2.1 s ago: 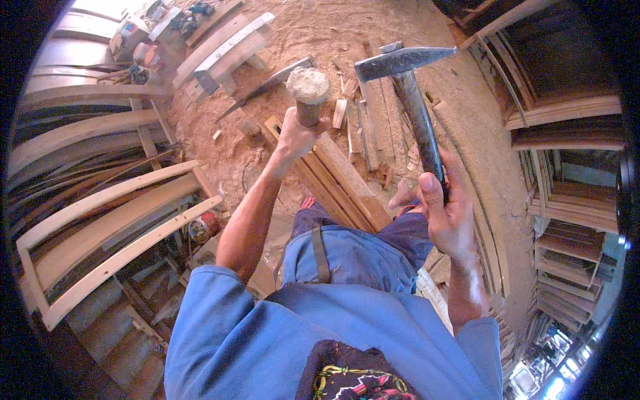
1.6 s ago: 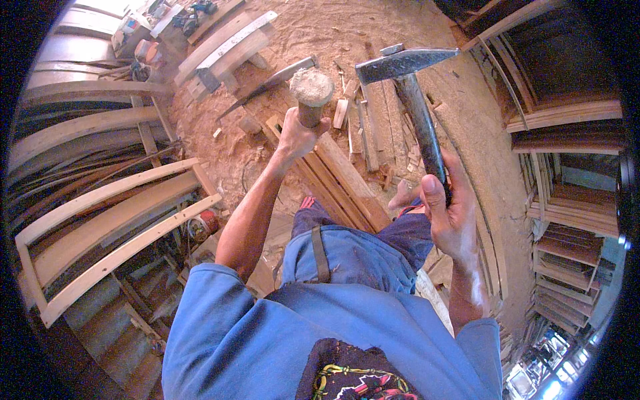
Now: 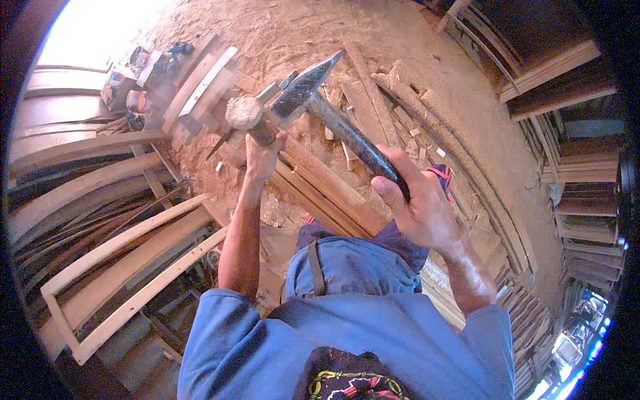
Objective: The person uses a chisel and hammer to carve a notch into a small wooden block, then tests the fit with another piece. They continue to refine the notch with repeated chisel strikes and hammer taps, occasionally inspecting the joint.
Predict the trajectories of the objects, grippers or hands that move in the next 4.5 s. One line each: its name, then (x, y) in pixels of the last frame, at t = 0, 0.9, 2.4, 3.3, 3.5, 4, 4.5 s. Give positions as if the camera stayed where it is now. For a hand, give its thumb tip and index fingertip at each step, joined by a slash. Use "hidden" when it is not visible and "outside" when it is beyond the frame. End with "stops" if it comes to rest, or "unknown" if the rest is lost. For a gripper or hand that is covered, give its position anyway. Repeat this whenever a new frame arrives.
steel hammer with dark handle: (335, 122) (281, 132) (269, 97) (319, 92) (287, 76) (260, 121) (316, 98)
wide chisel with wooden handle: (260, 132) (264, 150) (266, 144) (260, 142) (258, 143) (262, 147) (230, 125)
left hand: (280, 134)/(276, 138) (285, 151)/(281, 150) (286, 148)/(281, 147) (277, 142)/(270, 144) (281, 145)/(275, 141) (282, 147)/(277, 142) (254, 124)/(249, 126)
right hand: (375, 186)/(376, 154) (326, 175)/(325, 144) (321, 167)/(324, 136) (367, 150)/(363, 106) (330, 149)/(329, 113) (319, 164)/(320, 133) (352, 151)/(353, 128)

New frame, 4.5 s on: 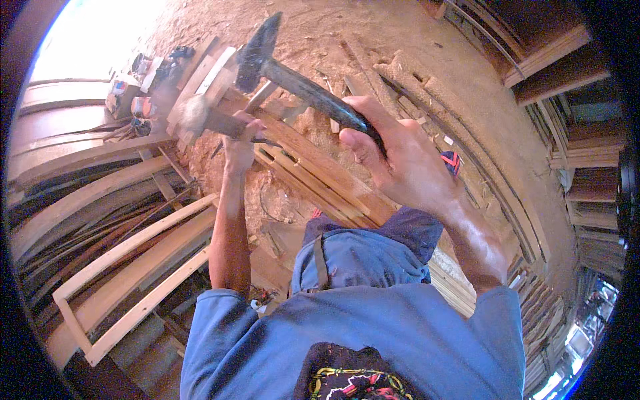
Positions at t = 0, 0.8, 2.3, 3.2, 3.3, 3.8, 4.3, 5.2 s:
steel hammer with dark handle: (305, 90) (263, 125) (357, 99) (300, 126) (314, 118) (305, 95) (408, 151) (427, 200)
wide chisel with wooden handle: (230, 126) (263, 146) (278, 161) (239, 124) (247, 122) (280, 143) (203, 116) (254, 133)
narrow chisel with wooden handle: (254, 102) (254, 102) (254, 102) (254, 102) (254, 102) (254, 102) (254, 102) (240, 110)
left hand: (254, 123)/(249, 126) (282, 142)/(277, 140) (298, 150)/(290, 155) (270, 125)/(265, 123) (271, 124)/(266, 122) (295, 144)/(292, 144) (228, 113)/(219, 112) (257, 120)/(248, 111)
right hand: (344, 141)/(345, 118) (314, 153)/(318, 126) (379, 136)/(382, 121) (343, 163)/(341, 139) (348, 162)/(345, 136) (332, 150)/(336, 128) (405, 175)/(407, 167) (420, 217)/(425, 210)

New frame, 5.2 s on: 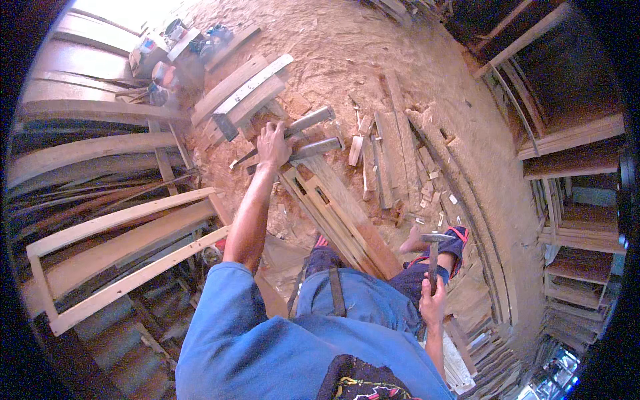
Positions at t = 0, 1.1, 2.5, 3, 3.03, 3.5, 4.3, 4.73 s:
steel hammer with dark handle: (433, 265) (293, 128) stops
narrow chisel with wooden handle: (287, 132) (265, 207) (328, 180) (342, 229) (343, 229) (326, 189) (365, 255) (371, 251)
left hand: (293, 142)/(285, 128) (266, 216)/(254, 204) (362, 175)/(350, 184) (368, 218)/(356, 220) (369, 218)/(357, 220) (360, 190)/(347, 192) (376, 242)/(368, 244) (375, 255)/(377, 248)
right hand: (424, 280)/(428, 273) (292, 129)/(285, 119) (293, 154)/(316, 145) (338, 270)/(339, 255) (342, 268)/(343, 255) (301, 169)/(315, 177) (384, 301)/(386, 289) (387, 291)/(395, 272)

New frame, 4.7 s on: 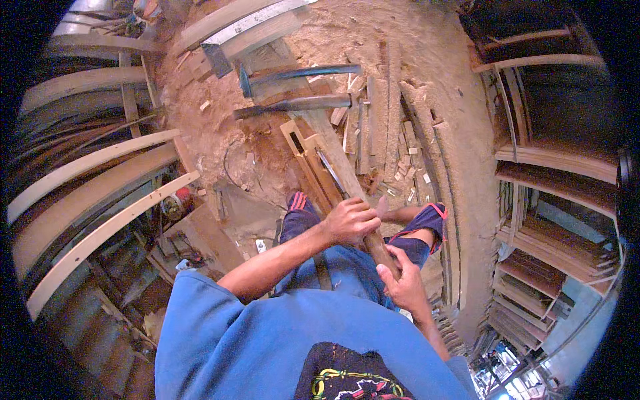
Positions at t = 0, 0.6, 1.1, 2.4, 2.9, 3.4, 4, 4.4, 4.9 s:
narrow chisel with wooden handle: (364, 226) (382, 236) (385, 212) (364, 230) (362, 224) (380, 235) (350, 159) (366, 222) (355, 211)
left hand: (369, 231)/(373, 224) (383, 243)/(392, 233) (387, 221)/(387, 205) (367, 226)/(363, 221) (359, 222)/(361, 215) (376, 234)/(381, 225) (365, 181)/(368, 163) (367, 220)/(368, 211) (354, 219)/(355, 205)
right hand: (380, 272)/(387, 252) (411, 284)/(414, 261) (395, 271)/(424, 230) (373, 278)/(387, 274) (370, 267)/(375, 235) (402, 292)/(409, 268) (343, 172)/(358, 142) (382, 276)/(394, 274) (360, 260)/(372, 256)

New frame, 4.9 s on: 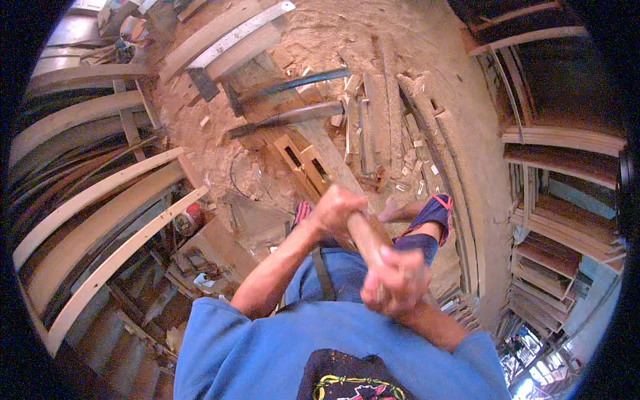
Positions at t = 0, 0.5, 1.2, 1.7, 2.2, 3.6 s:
narrow chisel with wooden handle: (355, 222) (356, 230) (369, 243) (377, 241) (360, 226) (358, 211)
left hand: (358, 227)/(357, 213) (358, 230)/(355, 219) (365, 234)/(369, 227) (374, 239)/(379, 229) (359, 226)/(364, 218) (362, 216)/(360, 205)
right hand: (361, 273)/(372, 269) (365, 286)/(378, 284) (382, 299)/(387, 257) (399, 307)/(418, 276) (374, 277)/(387, 277) (370, 255)/(384, 247)

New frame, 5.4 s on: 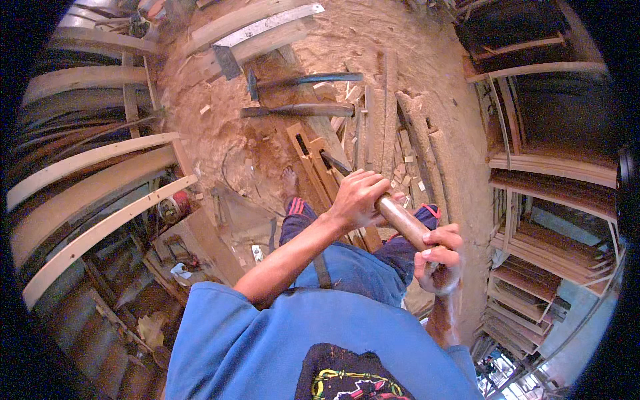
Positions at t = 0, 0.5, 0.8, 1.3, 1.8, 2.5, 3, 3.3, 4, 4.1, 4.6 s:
narrow chisel with wooden handle: (383, 203) (360, 170) (310, 82) (350, 181) (298, 86) (362, 100) (363, 206) (362, 171) (349, 67) (362, 74) (274, 94)
left hand: (397, 205)/(384, 194) (372, 161)/(359, 164) (333, 92)/(332, 95) (357, 163)/(349, 160) (322, 98)/(322, 98) (365, 114)/(364, 103) (374, 194)/(368, 193) (364, 157)/(359, 162) (362, 83)/(356, 73) (364, 81)/(358, 70) (284, 97)/(276, 84)
right hand: (406, 256)/(426, 252) (374, 208)/(381, 205) (288, 40)/(290, 18) (323, 179)/(336, 177) (281, 50)/(283, 67) (349, 67)/(356, 86) (361, 243)/(369, 231) (335, 173)/(336, 164) (371, 10)/(340, 32) (409, 34)/(369, 37) (323, 193)/(334, 169)

